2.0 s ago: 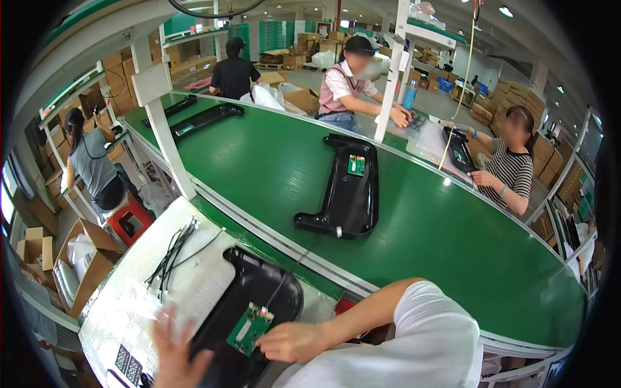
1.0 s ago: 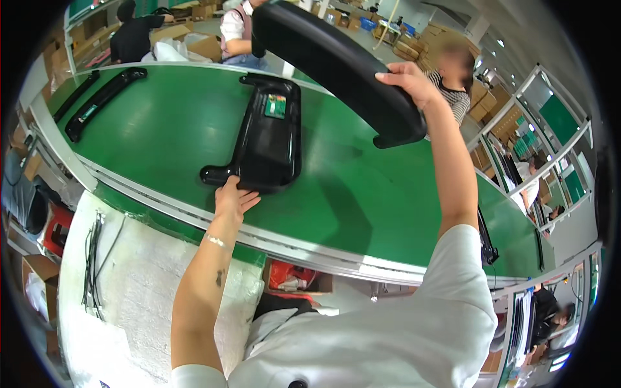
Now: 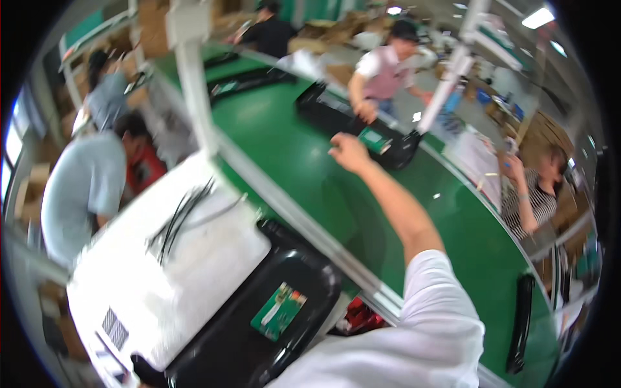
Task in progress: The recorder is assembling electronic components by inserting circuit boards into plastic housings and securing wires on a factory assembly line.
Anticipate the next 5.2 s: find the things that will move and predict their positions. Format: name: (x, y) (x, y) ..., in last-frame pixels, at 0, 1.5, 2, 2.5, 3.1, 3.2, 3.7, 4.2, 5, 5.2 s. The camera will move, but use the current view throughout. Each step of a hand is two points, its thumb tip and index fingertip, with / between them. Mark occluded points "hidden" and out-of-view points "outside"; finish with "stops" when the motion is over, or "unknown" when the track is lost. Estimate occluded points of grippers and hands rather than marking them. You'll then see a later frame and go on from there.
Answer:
black plastic housing with circuit board: (254, 325) (237, 336) stops
black cable with white connectors: hidden (159, 201) (232, 229) (298, 248) (309, 242) (309, 241) (304, 246) (312, 238) stops
left hand: outside/(157, 381) (128, 246)/(141, 245) (207, 261)/(215, 265) (269, 303)/(260, 279) unknown
right hand: (332, 152)/(336, 143) (142, 220)/(135, 216) (222, 253)/(213, 251) (295, 278)/(289, 275) (308, 280)/(304, 279) (308, 281)/(303, 279) (304, 286)/(299, 283) (279, 333)/(280, 328) (242, 322)/(237, 315) (254, 295)/(254, 288)

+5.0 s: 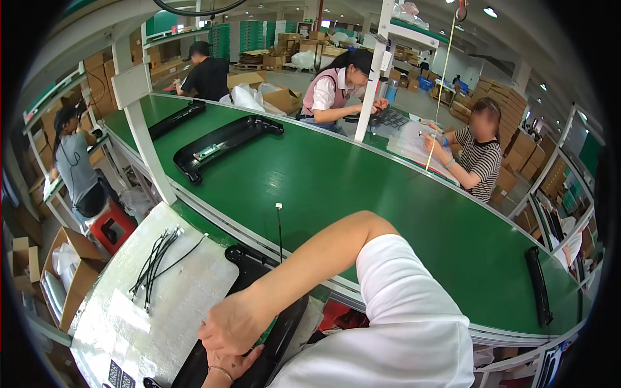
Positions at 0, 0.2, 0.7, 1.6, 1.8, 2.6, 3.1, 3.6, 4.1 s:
black plastic housing with circuit board: (243, 330) (243, 330) (243, 330) (244, 348) (242, 312) (377, 166) (377, 190) stops
black cable with white connectors: (280, 247) (280, 247) (280, 247) (272, 254) (287, 220) (349, 220) (397, 219) (397, 219) hidden
left hand: (264, 352)/(234, 321) (259, 345)/(232, 317) (250, 342)/(240, 315) (246, 343)/(239, 313) (165, 334)/(148, 298) (152, 328)/(147, 311) (186, 327)/(179, 309) (232, 329)/(218, 308) (233, 329)/(220, 311)
right hand: (234, 341)/(227, 335) (238, 313)/(236, 306) (245, 303)/(247, 296) (294, 345)/(286, 338) (301, 299)/(298, 292) (397, 180)/(404, 171) (297, 175)/(298, 164) (207, 196)/(215, 186) (307, 160)/(315, 151)

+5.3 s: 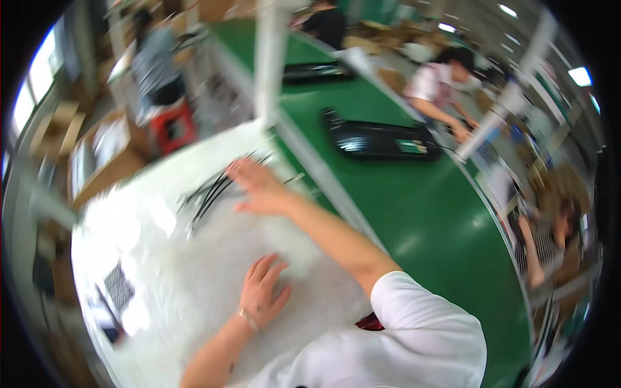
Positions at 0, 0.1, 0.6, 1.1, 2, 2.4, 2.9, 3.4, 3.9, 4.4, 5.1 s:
black plastic housing with circuit board: (315, 72) (315, 72) (315, 72) (315, 72) (355, 72) (397, 92) (241, 271) (247, 301) (257, 308) stops
black cable with white connectors: hidden hidden (246, 189) (252, 203) hidden hidden (247, 187) stops
black digit display overlay: (114, 280) (114, 280) (114, 280) (114, 280) (114, 280) (114, 280) (114, 280) (114, 280) (114, 280) (114, 280) (104, 261)
left hand: (286, 288)/(286, 264) (298, 280)/(299, 256) (286, 279)/(283, 257) (208, 240)/(210, 232) (302, 177)/(315, 136) (358, 138)/(389, 83) (141, 369)/(142, 356) (381, 310)/(367, 270) (85, 321)/(80, 316) (133, 270)/(105, 237) (132, 270)/(96, 233)
right hand: (240, 205)/(229, 168) (241, 198)/(234, 178) (244, 193)/(232, 193) (258, 182)/(249, 171) (371, 96)/(371, 88) (509, 187)/(538, 164) (369, 272)/(365, 208) (355, 272)/(346, 247) (359, 221)/(353, 201) (126, 251)/(120, 237) (120, 246)/(118, 240)

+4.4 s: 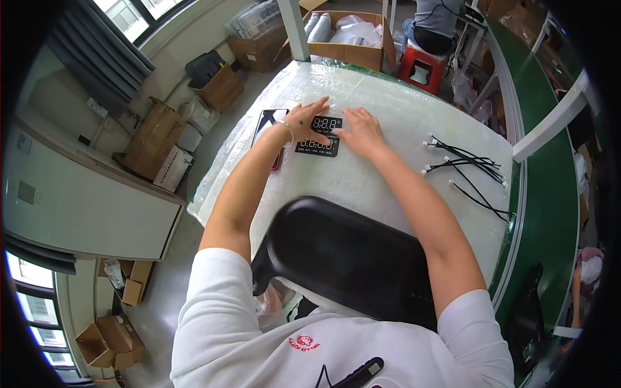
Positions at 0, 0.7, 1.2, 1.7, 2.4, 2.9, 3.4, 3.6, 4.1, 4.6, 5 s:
black plastic housing with circuit board: (349, 260) (349, 260) (349, 260) (349, 260) (395, 271) (410, 253) (408, 255) (404, 251) stops
black digit display overlay: (326, 124) (324, 117) (485, 181) (516, 233) (464, 268) (495, 246) (474, 265) (471, 263) stops
left hand: (328, 144)/(328, 99) (327, 142)/(325, 89) (316, 151)/(325, 109) (446, 348)/(472, 321) (387, 309)/(421, 269) (398, 290)/(420, 262) (428, 290)/(443, 237) (430, 300)/(451, 223) (430, 300)/(445, 225) (430, 301)/(445, 228) (432, 301)/(441, 239)
right hand: (338, 127)/(343, 113) (335, 118)/(339, 113) (466, 178)/(473, 171) (515, 245)/(520, 237) (476, 269)/(478, 258) (500, 258)/(503, 246) (481, 264)/(480, 253) stops

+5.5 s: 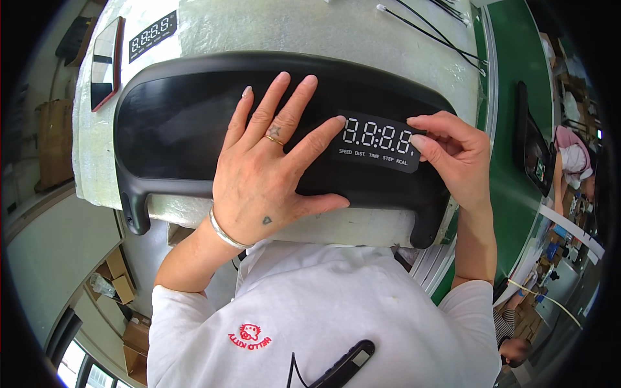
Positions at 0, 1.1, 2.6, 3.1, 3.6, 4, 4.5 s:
black plastic housing with circuit board: (283, 131) (293, 127) (324, 137) stops
black cable with white connectors: (432, 36) (432, 36) (432, 36) (430, 19) (483, 169) (474, 178) (475, 175)
black digit display overlay: (377, 141) (354, 126) hidden hidden hidden hidden hidden
right hand: (414, 141)/(409, 121) (393, 123)/(397, 110) (496, 168)/(493, 158) outside (459, 156)/(464, 154) (425, 169)/(431, 168) (426, 164)/(433, 163)

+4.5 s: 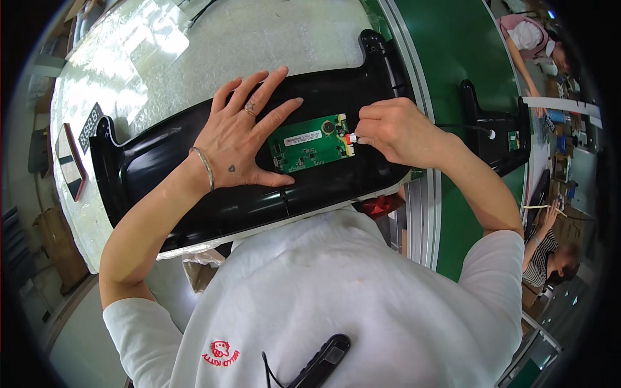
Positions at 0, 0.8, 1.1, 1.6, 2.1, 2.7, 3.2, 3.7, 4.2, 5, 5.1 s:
black plastic housing with circuit board: (260, 160) (260, 160) (260, 160) (266, 125) (384, 65) (503, 121) stops
black plastic housing with circuit board: (497, 131) (497, 131) (497, 131) (497, 131) (485, 165) (504, 232) (316, 85) (214, 114) stops
black cable with white connectors: (432, 126) (379, 113) (361, 109) (361, 109) (499, 94) (530, 190) (530, 190) hidden hidden hidden hidden
left hand: (284, 175)/(298, 100) (270, 156)/(285, 80) (261, 139)/(265, 100) (244, 184)/(239, 152) (316, 147)/(326, 109) (520, 145)/(534, 130) (253, 203)/(263, 175) (224, 159)/(222, 120) (293, 132)/(289, 76) (246, 127)/(258, 95) (246, 129)/(260, 94)
right hand: (367, 140)/(372, 136) (282, 144)/(280, 141) (276, 74)/(284, 66) (438, 63)/(445, 54) (505, 191)/(502, 198) (494, 267)/(497, 263) (342, 156)/(326, 149) (301, 97)/(288, 83) (310, 108)/(310, 96) (282, 65)/(292, 52) (279, 69)/(286, 56)

